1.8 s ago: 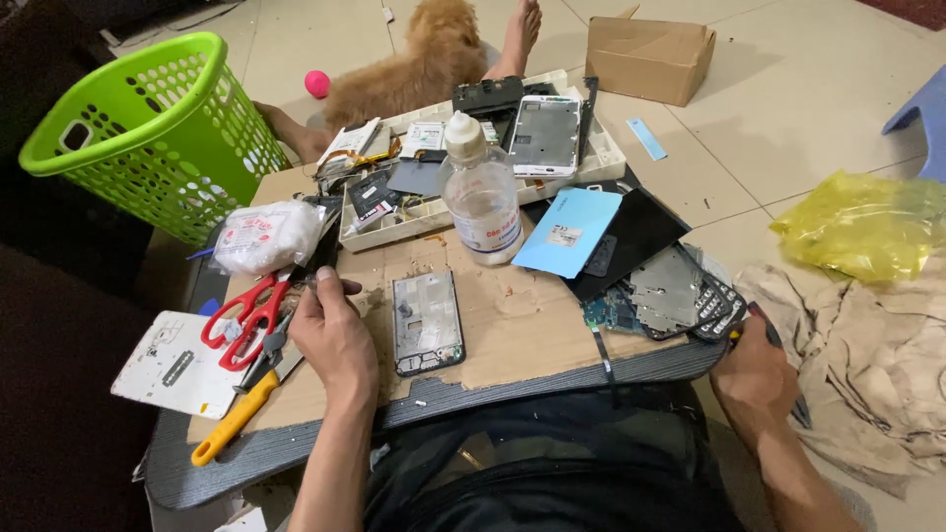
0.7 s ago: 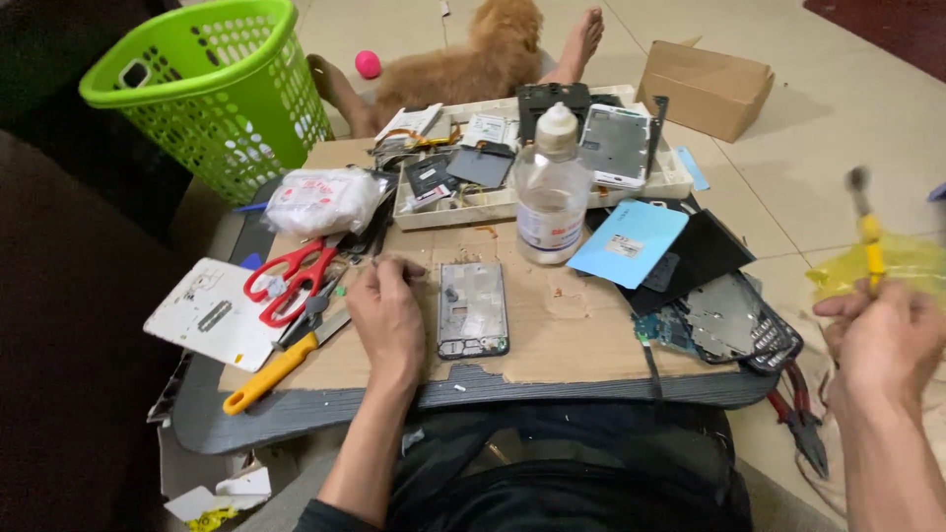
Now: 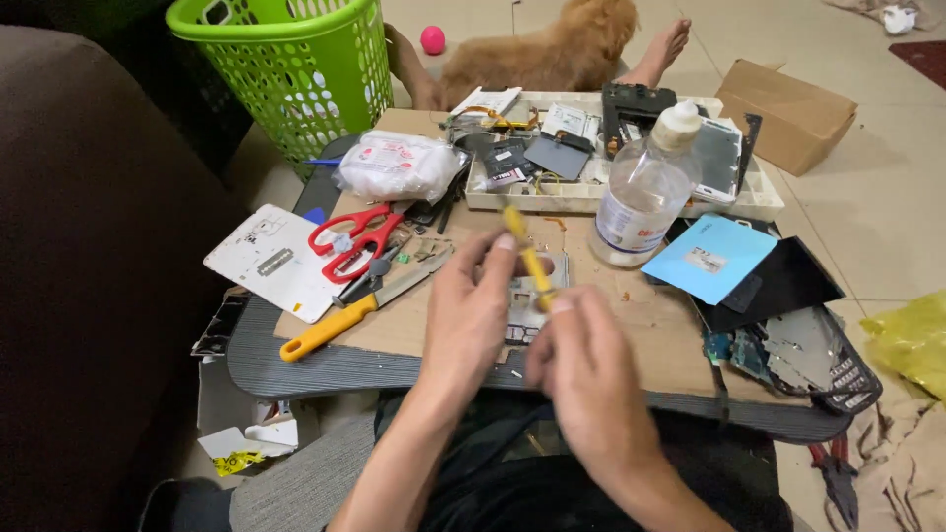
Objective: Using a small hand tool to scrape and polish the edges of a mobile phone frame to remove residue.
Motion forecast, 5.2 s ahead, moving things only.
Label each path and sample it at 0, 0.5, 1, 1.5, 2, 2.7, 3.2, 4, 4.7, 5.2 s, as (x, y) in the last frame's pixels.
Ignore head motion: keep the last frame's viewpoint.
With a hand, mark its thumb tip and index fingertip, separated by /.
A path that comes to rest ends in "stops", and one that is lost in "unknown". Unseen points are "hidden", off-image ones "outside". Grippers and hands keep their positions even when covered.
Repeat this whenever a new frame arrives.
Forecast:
yellow and black toothbrush: (542, 290) (471, 276) (491, 328) (500, 340) (487, 337) (497, 326) (456, 337) (464, 340) (506, 327) (493, 336)
left hand: (512, 242)/(531, 237) (474, 291)/(474, 254) (493, 338)/(502, 300) (499, 372)/(505, 325) (489, 362)/(496, 316) (491, 359)/(496, 310) (458, 352)/(480, 321) (466, 361)/(484, 332) (498, 355)/(511, 313) (491, 372)/(499, 328)
right hand: (557, 301)/(533, 322) (527, 280)/(521, 268) (546, 270)/(549, 267) stops

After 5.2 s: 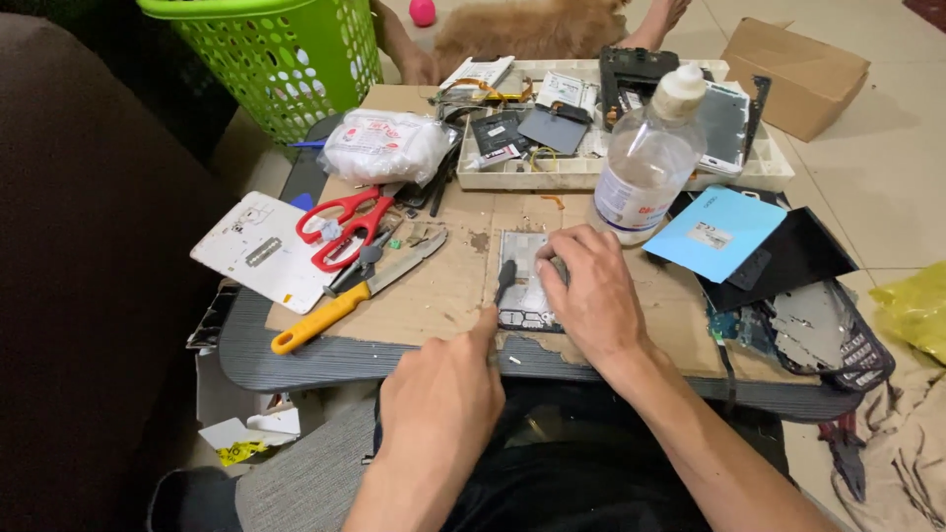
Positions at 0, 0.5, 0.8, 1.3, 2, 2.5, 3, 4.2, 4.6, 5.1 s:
yellow and black toothbrush: (486, 331) (492, 311) (461, 282) (449, 263) stops
yellow-handled knife: (364, 290) (364, 290) (364, 290) (352, 299) (382, 270) (412, 286) (447, 304) (454, 314) stops
left hand: (485, 366)/(493, 320) (490, 330)/(499, 291) (470, 289)/(471, 259) (439, 251)/(422, 239) (404, 254)/(392, 244) (464, 258)/(466, 280) (486, 266)/(482, 274) (517, 277)/(506, 279) (531, 283)/(512, 283) (524, 278)/(509, 279)
right hand: (542, 262)/(538, 261) (542, 262)/(538, 260) (556, 247)/(547, 245) (482, 319)/(549, 254) (549, 273)/(558, 257) (562, 268)/(537, 255) (507, 312)/(524, 312) (535, 337)/(590, 288) stops

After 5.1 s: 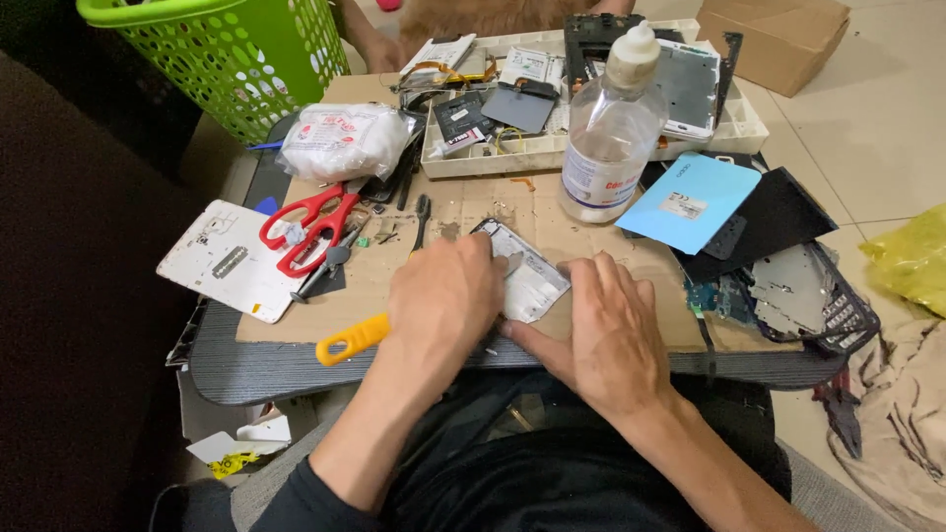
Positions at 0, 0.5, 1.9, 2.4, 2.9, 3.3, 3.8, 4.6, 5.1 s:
left hand: (493, 266)/(480, 268) (503, 272)/(491, 275) (497, 271)/(483, 270) (503, 275)/(491, 277) (511, 284)/(495, 281) (513, 278)/(497, 279) (505, 274)/(491, 277) (491, 270)/(478, 272) (506, 275)/(491, 276)

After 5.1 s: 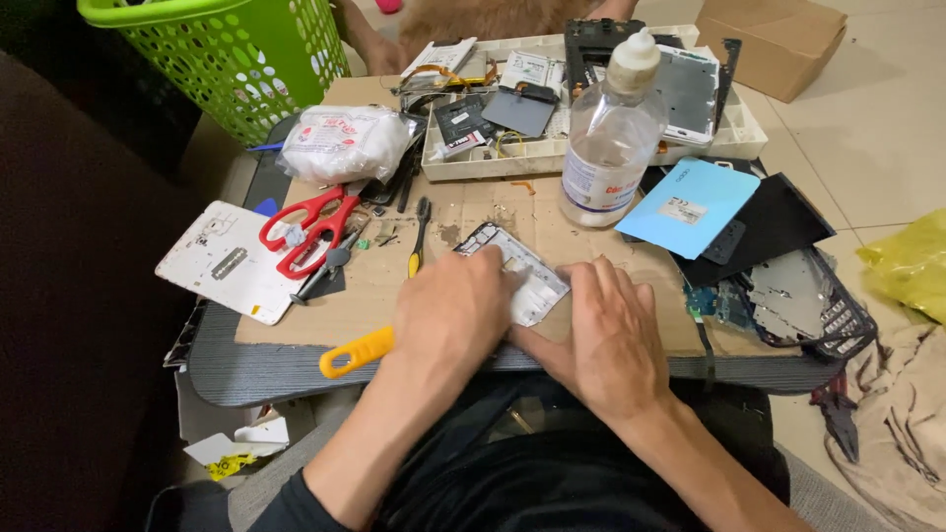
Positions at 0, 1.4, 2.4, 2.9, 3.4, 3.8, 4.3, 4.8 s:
yellow-handled knife: (423, 321) (411, 301) (423, 318) (419, 315) (435, 323) (444, 338) (445, 335) (447, 331)
left hand: (507, 279)/(492, 279) (490, 265)/(474, 264) (504, 276)/(489, 276) (494, 276)/(481, 276) (489, 264)/(484, 271) (496, 276)/(495, 285) (492, 268)/(489, 279) (494, 268)/(493, 278)
right hand: (510, 334)/(560, 277) (507, 334)/(562, 276) (508, 335)/(559, 275) (503, 332)/(560, 276) (517, 337)/(559, 277) (526, 334)/(554, 278) (532, 337)/(560, 278) (536, 330)/(560, 280)

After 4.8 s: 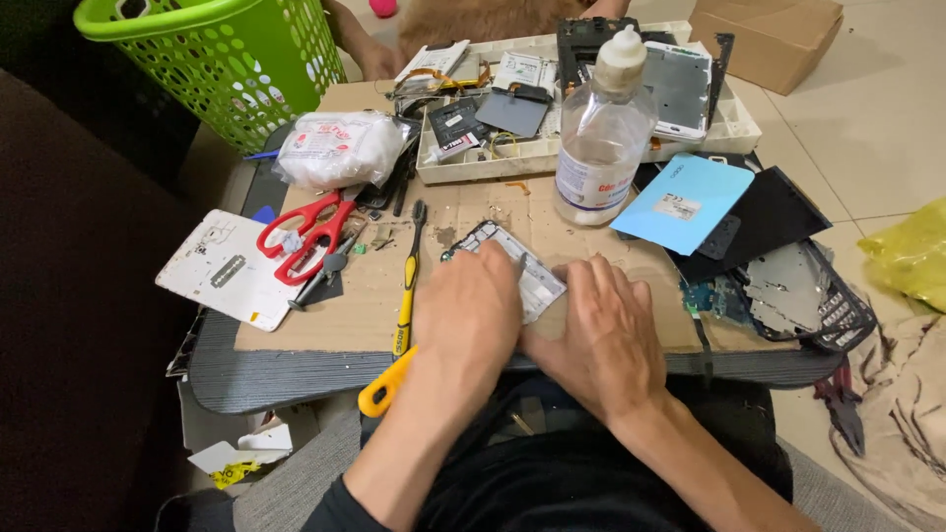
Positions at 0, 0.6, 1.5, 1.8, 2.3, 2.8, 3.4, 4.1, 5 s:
left hand: (488, 269)/(488, 278) (496, 275)/(496, 280) (492, 273)/(482, 275) (500, 284)/(494, 282) (510, 282)/(493, 281) (501, 285)/(488, 282) (505, 286)/(495, 281) (507, 287)/(493, 283) (493, 282)/(484, 282)
right hand: (532, 329)/(555, 279) (546, 323)/(558, 278) (516, 338)/(554, 277) (516, 337)/(551, 277) (518, 336)/(553, 277) (521, 333)/(550, 273) (521, 336)/(554, 277) stops

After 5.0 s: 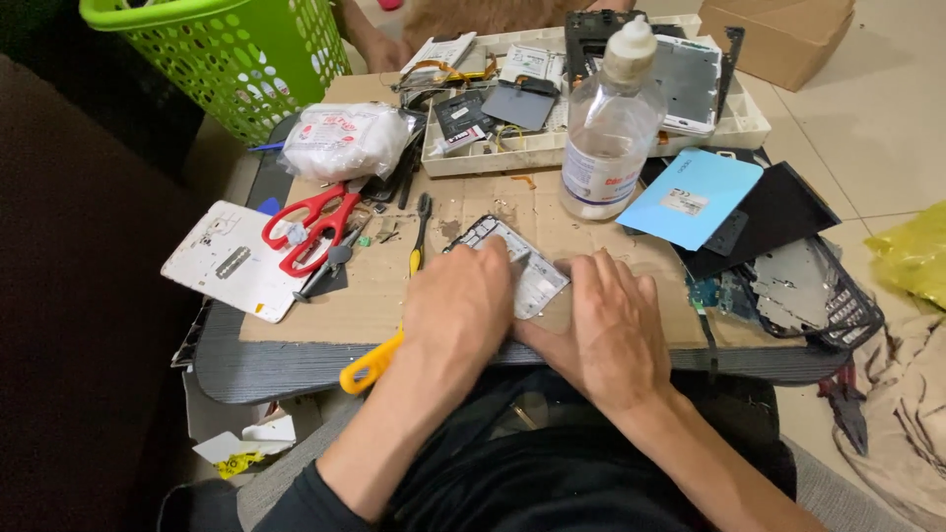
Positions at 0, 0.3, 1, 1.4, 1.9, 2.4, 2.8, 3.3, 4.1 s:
yellow-handled knife: (435, 321) (438, 324) (431, 316) (424, 319) (430, 324) (431, 326) (432, 327) (423, 321) (410, 308)
left hand: (499, 277)/(490, 277) (506, 274)/(494, 274) (507, 275)/(498, 274) (508, 272)/(494, 271) (520, 279)/(505, 276) (520, 284)/(503, 282) (521, 285)/(506, 283) (509, 274)/(492, 273) (501, 260)/(486, 266)

